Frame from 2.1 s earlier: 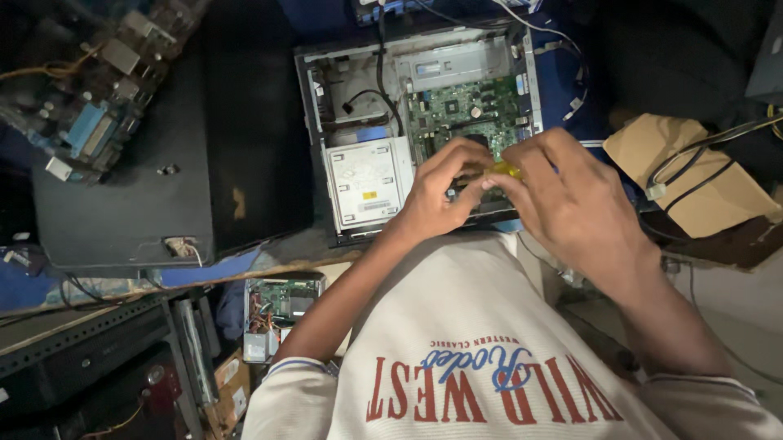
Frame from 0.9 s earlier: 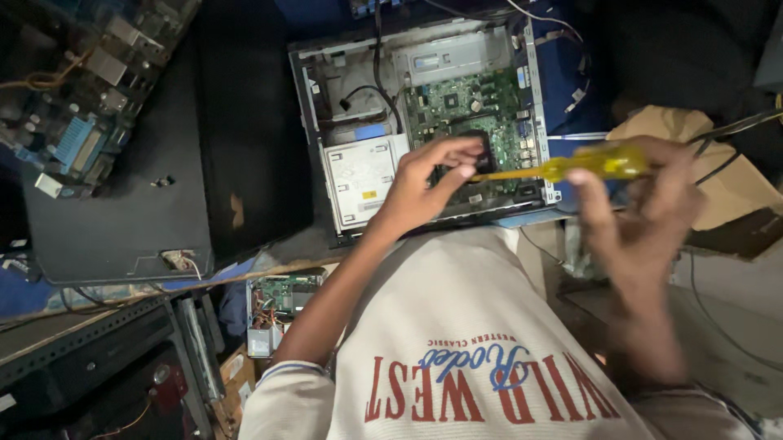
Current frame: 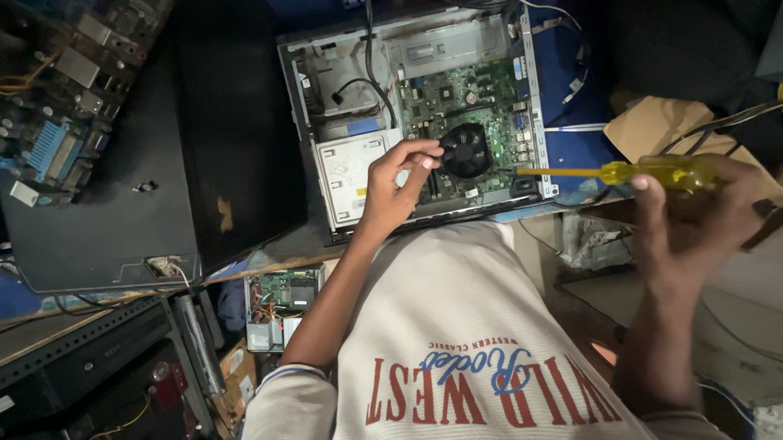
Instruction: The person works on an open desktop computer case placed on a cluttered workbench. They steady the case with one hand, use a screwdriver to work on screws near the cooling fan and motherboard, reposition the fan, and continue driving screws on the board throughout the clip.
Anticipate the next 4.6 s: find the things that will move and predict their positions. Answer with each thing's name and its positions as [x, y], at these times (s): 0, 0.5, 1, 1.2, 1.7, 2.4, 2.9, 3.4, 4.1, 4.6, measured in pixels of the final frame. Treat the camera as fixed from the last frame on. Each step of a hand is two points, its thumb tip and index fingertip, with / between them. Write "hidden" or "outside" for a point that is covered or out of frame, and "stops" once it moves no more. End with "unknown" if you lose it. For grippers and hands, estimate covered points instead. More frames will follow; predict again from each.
yellow screwdriver: [626, 174] [609, 173] [647, 158] [620, 132] [599, 116] [581, 110] [559, 83] [569, 81] [541, 74] [533, 64]
left hand: [429, 161]/[434, 144] [427, 159]/[432, 143] [431, 161]/[436, 144] [450, 184]/[455, 158] [436, 204]/[444, 170] [433, 198]/[438, 165] [537, 108]/[539, 77] [541, 107]/[546, 81] [515, 103]/[530, 77] [519, 91]/[517, 65]
right hand: [648, 180]/[689, 175] [629, 174]/[663, 164] [662, 171]/[709, 158] [638, 142]/[680, 130] [610, 123]/[653, 105] [579, 109]/[619, 88] [538, 89]/[587, 60] [553, 96]/[585, 63] [522, 89]/[569, 60] [549, 88]/[543, 39]

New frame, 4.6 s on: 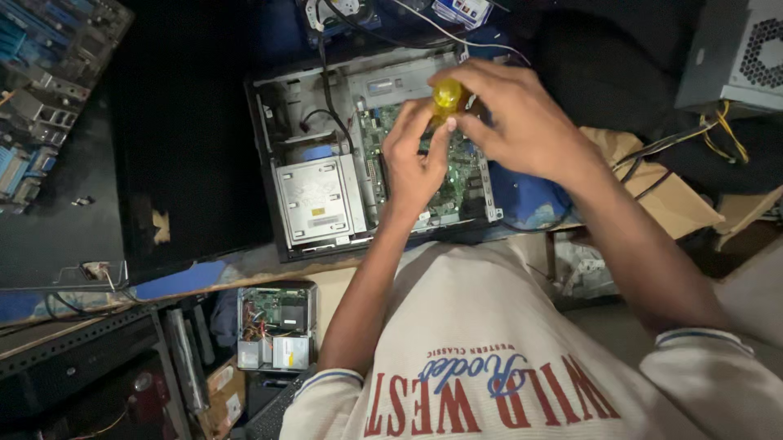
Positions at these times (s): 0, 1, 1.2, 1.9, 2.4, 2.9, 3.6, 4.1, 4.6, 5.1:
yellow screwdriver: [447, 99] [452, 101] [451, 104] [443, 97] [438, 112] [445, 100] [434, 116] stops
left hand: [446, 122]/[440, 100] [440, 126]/[448, 108] [446, 129]/[448, 109] [442, 124]/[448, 110] [445, 124]/[440, 102] [441, 127]/[444, 118] [442, 121]/[444, 109] [451, 121]/[443, 109] [440, 126]/[445, 107] [442, 122]/[439, 111]
right hand: [456, 121]/[440, 78] [449, 113]/[463, 86] [438, 110]/[469, 80] [432, 110]/[464, 80] [459, 120]/[450, 94] [433, 116]/[470, 87] [444, 108]/[468, 83] [472, 125]/[447, 103] [457, 116]/[459, 94] [456, 128]/[444, 99]

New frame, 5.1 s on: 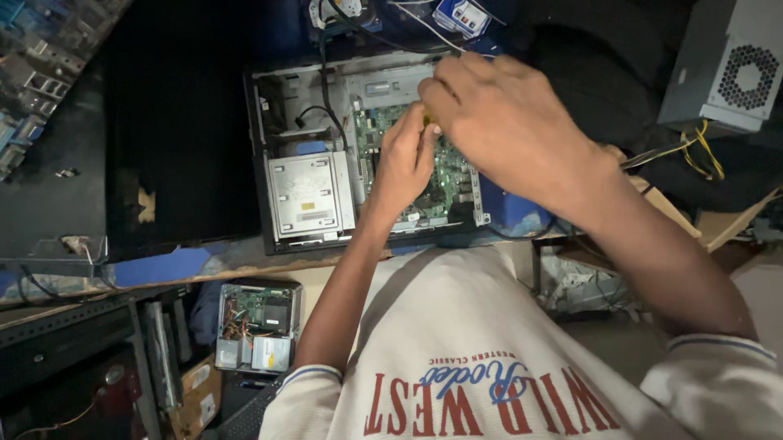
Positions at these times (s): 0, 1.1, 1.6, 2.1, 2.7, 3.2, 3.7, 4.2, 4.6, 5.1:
yellow screwdriver: [428, 117] [432, 110] [427, 105] [426, 83] [419, 119] [424, 108] [429, 104] [439, 101] [432, 84] [436, 107]
left hand: [435, 124]/[432, 113] [434, 116]/[436, 94] [432, 113]/[432, 90] [427, 115]/[426, 99] [423, 124]/[427, 108] [428, 118]/[426, 105] [433, 110]/[433, 84] [445, 110]/[443, 101] [437, 114]/[440, 105] [443, 119]/[444, 107]
right hand: [447, 126]/[437, 97] [437, 102]/[454, 81] [455, 118]/[435, 87] [417, 97]/[443, 77] [432, 110]/[432, 91] [438, 121]/[420, 84] [424, 88]/[449, 72] [461, 113]/[439, 83] [420, 101]/[448, 71] [439, 113]/[445, 88]

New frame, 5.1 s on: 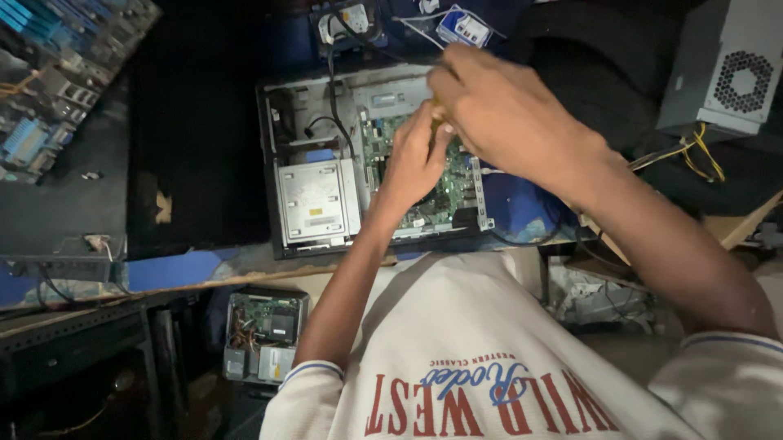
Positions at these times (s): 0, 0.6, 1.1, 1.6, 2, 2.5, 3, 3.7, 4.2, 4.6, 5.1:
yellow screwdriver: [437, 114] [432, 106] [425, 100] [436, 103] [434, 100] [433, 98] [434, 109] [436, 99] [422, 102] [429, 108] [436, 117]
right hand: [439, 118]/[445, 94] [442, 125]/[434, 87] [415, 113]/[444, 90] [432, 117]/[448, 95] [423, 117]/[438, 90] [434, 113]/[445, 86] [449, 113]/[426, 82] [425, 114]/[449, 84] [454, 161]/[443, 49] [440, 123]/[419, 79] [463, 115]/[439, 96]

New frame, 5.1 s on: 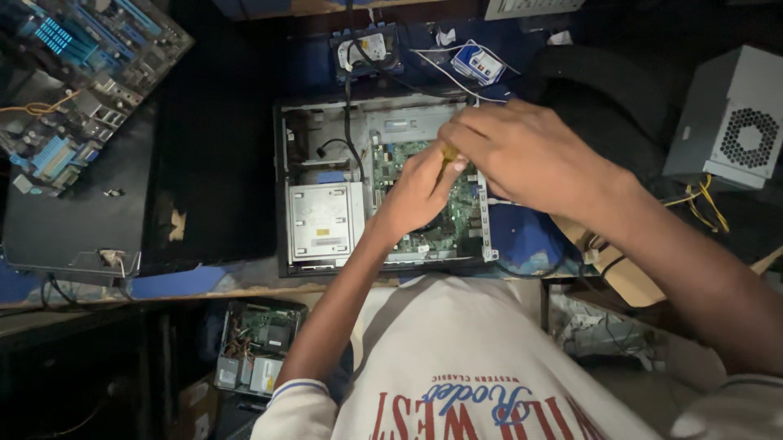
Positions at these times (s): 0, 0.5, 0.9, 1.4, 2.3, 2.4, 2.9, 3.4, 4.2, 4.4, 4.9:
yellow screwdriver: [449, 153] [445, 147] [440, 160] [435, 160] [436, 159] [437, 153] [444, 145] [440, 147] [434, 146] [439, 148] [450, 137]
left hand: [461, 160]/[457, 151] [453, 164]/[454, 152] [448, 168]/[449, 153] [442, 166]/[442, 154] [445, 163]/[444, 162] [443, 165]/[443, 158] [444, 170]/[448, 156] [443, 173]/[449, 168] [442, 168]/[447, 165] [443, 165]/[447, 152] [443, 166]/[443, 150]
right hand: [477, 155]/[454, 136] [452, 163]/[456, 136] [456, 153]/[463, 137] [453, 168]/[434, 134] [445, 170]/[432, 141] [440, 165]/[433, 137] [439, 167]/[436, 126] [419, 163]/[442, 132] [422, 167]/[433, 136] [436, 169]/[429, 133] [428, 151]/[449, 131]

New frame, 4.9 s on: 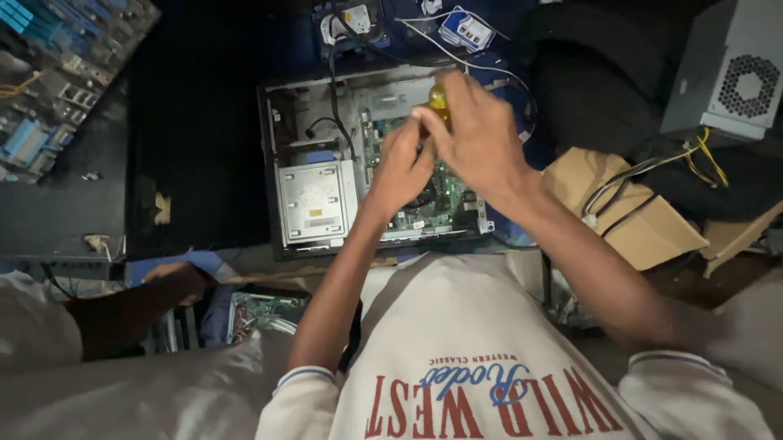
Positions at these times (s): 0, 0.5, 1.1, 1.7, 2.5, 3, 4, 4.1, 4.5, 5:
yellow screwdriver: [438, 104] [503, 162] [493, 183] [493, 187] [461, 189] [453, 194] [454, 187] stops
left hand: [434, 137]/[432, 120] [399, 174]/[391, 154] [392, 207]/[379, 184] [392, 208]/[381, 186] [460, 210]/[457, 179] [462, 202]/[460, 175] [460, 201]/[457, 181] [460, 204]/[459, 192] [451, 203]/[455, 187] [355, 170]/[347, 139]
right hand: [415, 117]/[435, 95] [501, 158]/[529, 133] [487, 189]/[508, 159] [486, 193]/[508, 163] [440, 198]/[473, 178] [480, 203]/[456, 177] [480, 209]/[474, 181] [461, 200]/[482, 186] [456, 195]/[476, 180] [467, 185]/[471, 165]

